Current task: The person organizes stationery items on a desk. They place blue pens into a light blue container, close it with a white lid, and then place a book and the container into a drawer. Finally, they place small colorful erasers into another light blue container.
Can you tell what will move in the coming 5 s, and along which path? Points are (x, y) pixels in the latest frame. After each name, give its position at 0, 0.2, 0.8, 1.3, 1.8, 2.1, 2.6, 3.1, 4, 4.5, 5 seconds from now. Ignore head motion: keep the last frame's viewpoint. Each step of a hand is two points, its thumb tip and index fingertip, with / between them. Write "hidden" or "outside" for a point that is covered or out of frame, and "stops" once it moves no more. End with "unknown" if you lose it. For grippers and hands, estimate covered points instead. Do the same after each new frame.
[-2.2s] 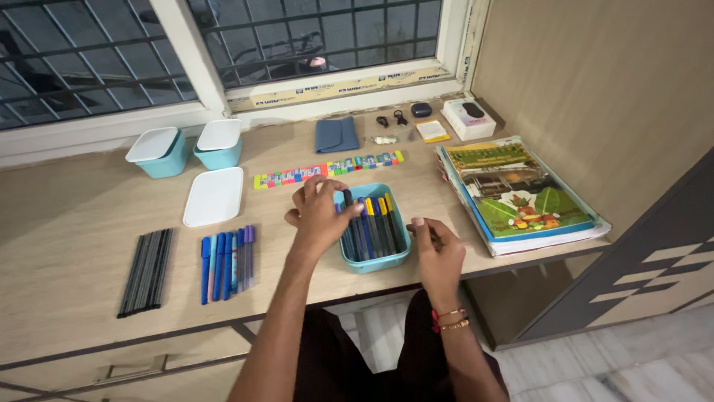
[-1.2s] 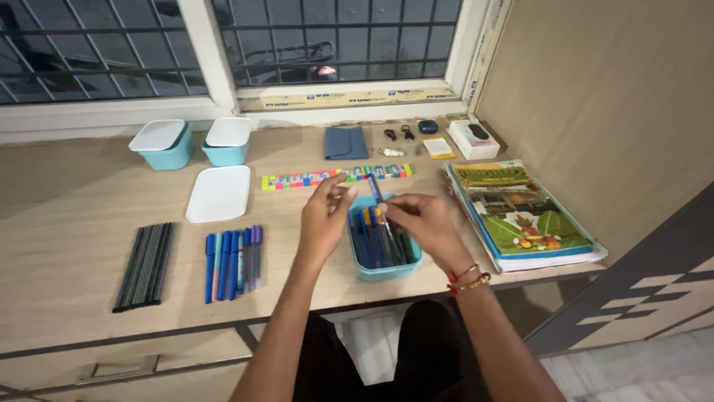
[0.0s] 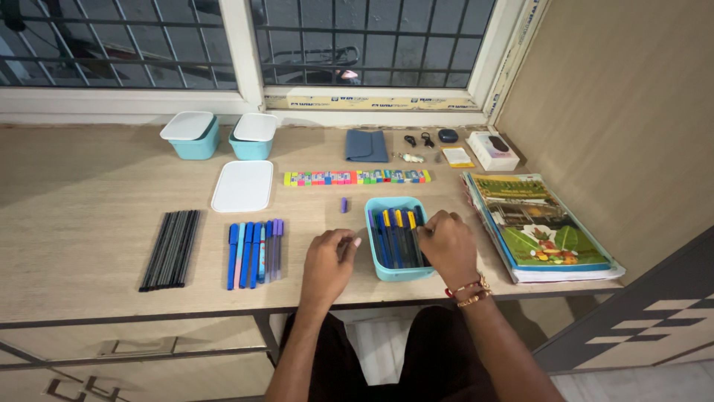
clear pen with purple cap: (279, 249) (279, 249) (279, 249) (279, 249) (279, 249) (291, 238) (306, 238) (344, 221) (412, 235) stops
left hand: (357, 241)/(351, 235) (357, 241)/(352, 236) (354, 241)/(350, 234) (291, 246)/(289, 233) (281, 245)/(275, 229) (287, 243)/(282, 242) (302, 242)/(294, 241) (344, 228)/(336, 230) (412, 238)/(401, 242) (395, 234)/(383, 229) (312, 245)/(310, 234)
right hand: (421, 228)/(431, 228) (423, 228)/(429, 223) (424, 216)/(426, 205) (453, 217)/(443, 216) (445, 225)/(444, 223) (442, 225)/(441, 226) (443, 226)/(441, 226) stops

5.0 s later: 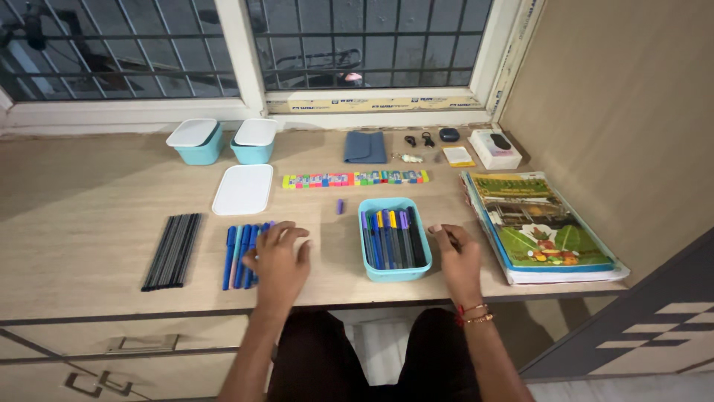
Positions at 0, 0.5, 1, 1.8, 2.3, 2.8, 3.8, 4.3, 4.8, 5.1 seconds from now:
clear pen with purple cap: (270, 249) (270, 249) (275, 248) (281, 245) (326, 227) (395, 227) (399, 239) stops
left hand: (307, 248)/(306, 237) (266, 255)/(264, 233) (282, 254)/(273, 240) (276, 249)/(268, 246) (328, 227)/(322, 229) (396, 225)/(385, 228) (385, 221)/(377, 228) (325, 234)/(322, 231) (260, 253)/(262, 236) (272, 251)/(266, 243)

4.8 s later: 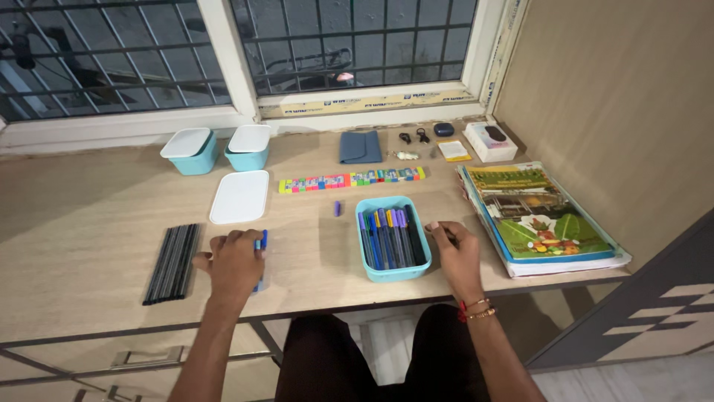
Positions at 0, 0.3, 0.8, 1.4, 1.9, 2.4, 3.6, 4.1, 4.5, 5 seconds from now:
clear pen with blue cap: (263, 255) (267, 253) (280, 253) (295, 239) (297, 241) (310, 239) (382, 235) stops
left hand: (259, 257)/(260, 239) (270, 254)/(265, 246) (275, 251)/(268, 254) (290, 241)/(275, 247) (293, 241)/(282, 239) (313, 241)/(296, 240) (382, 234)/(361, 232) (387, 243)/(370, 214) (389, 250)/(376, 219) (355, 230)/(339, 211)

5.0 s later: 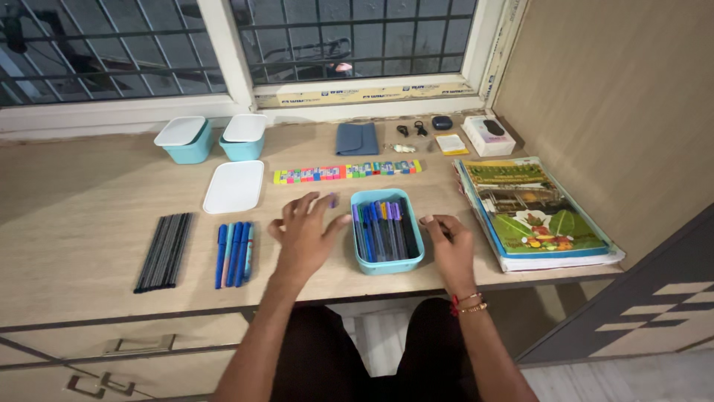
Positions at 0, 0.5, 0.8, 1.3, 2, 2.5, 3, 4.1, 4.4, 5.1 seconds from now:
light blue patterned pen: (249, 254) (249, 254) (253, 253) (260, 246) (341, 225) (367, 230) stops
solid blue pen: (242, 255) (242, 255) (242, 255) (242, 255) (242, 255) (242, 255) (242, 255) (242, 255) (248, 254) (260, 249)
left hand: (350, 221)/(334, 202) (250, 250)/(244, 230) (259, 253)/(248, 237) (259, 249)/(250, 245) (344, 225)/(335, 231) (367, 227)/(354, 227) (372, 230)/(351, 216) (238, 251)/(229, 233) (247, 253)/(235, 239) (260, 257)/(244, 251)

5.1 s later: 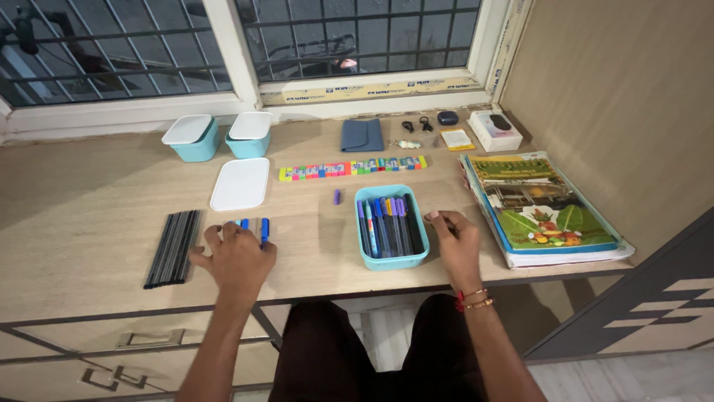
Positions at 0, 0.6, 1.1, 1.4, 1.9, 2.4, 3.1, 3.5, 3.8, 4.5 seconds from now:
solid blue pen: (264, 243) (331, 216) (391, 225) (395, 225) (394, 227) stops
left hand: (265, 251)/(248, 246) (335, 217)/(324, 223) (397, 220)/(377, 225) (396, 221)/(378, 225) (408, 232)/(393, 206) (409, 232)/(392, 205) (268, 238)/(266, 215) (229, 247)/(230, 230) (237, 248)/(234, 236) (254, 254)/(246, 252)

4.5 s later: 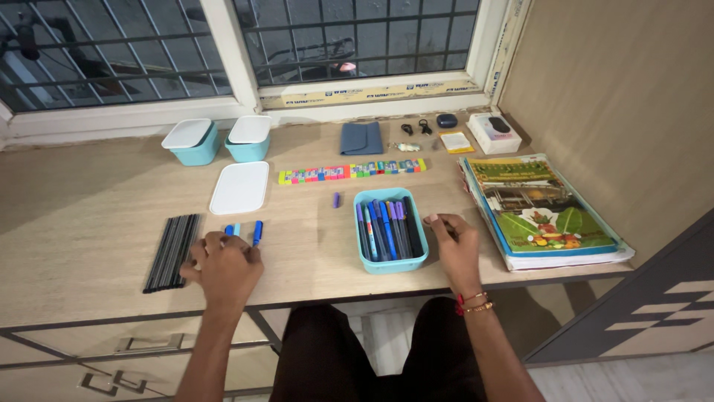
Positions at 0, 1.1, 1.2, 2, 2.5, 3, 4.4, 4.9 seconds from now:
solid blue pen: (253, 248) (394, 227) stops
pink pen with light blue cap: (236, 255) (236, 255) (236, 255) (236, 255) (235, 252) (233, 249) (372, 216) (399, 227)
left hand: (254, 258)/(246, 255) (400, 221)/(383, 231) (397, 227)/(383, 231) (404, 235)/(382, 204) (270, 233)/(257, 219) (234, 253)/(225, 253) (377, 210)/(360, 217) (401, 219)/(381, 215)

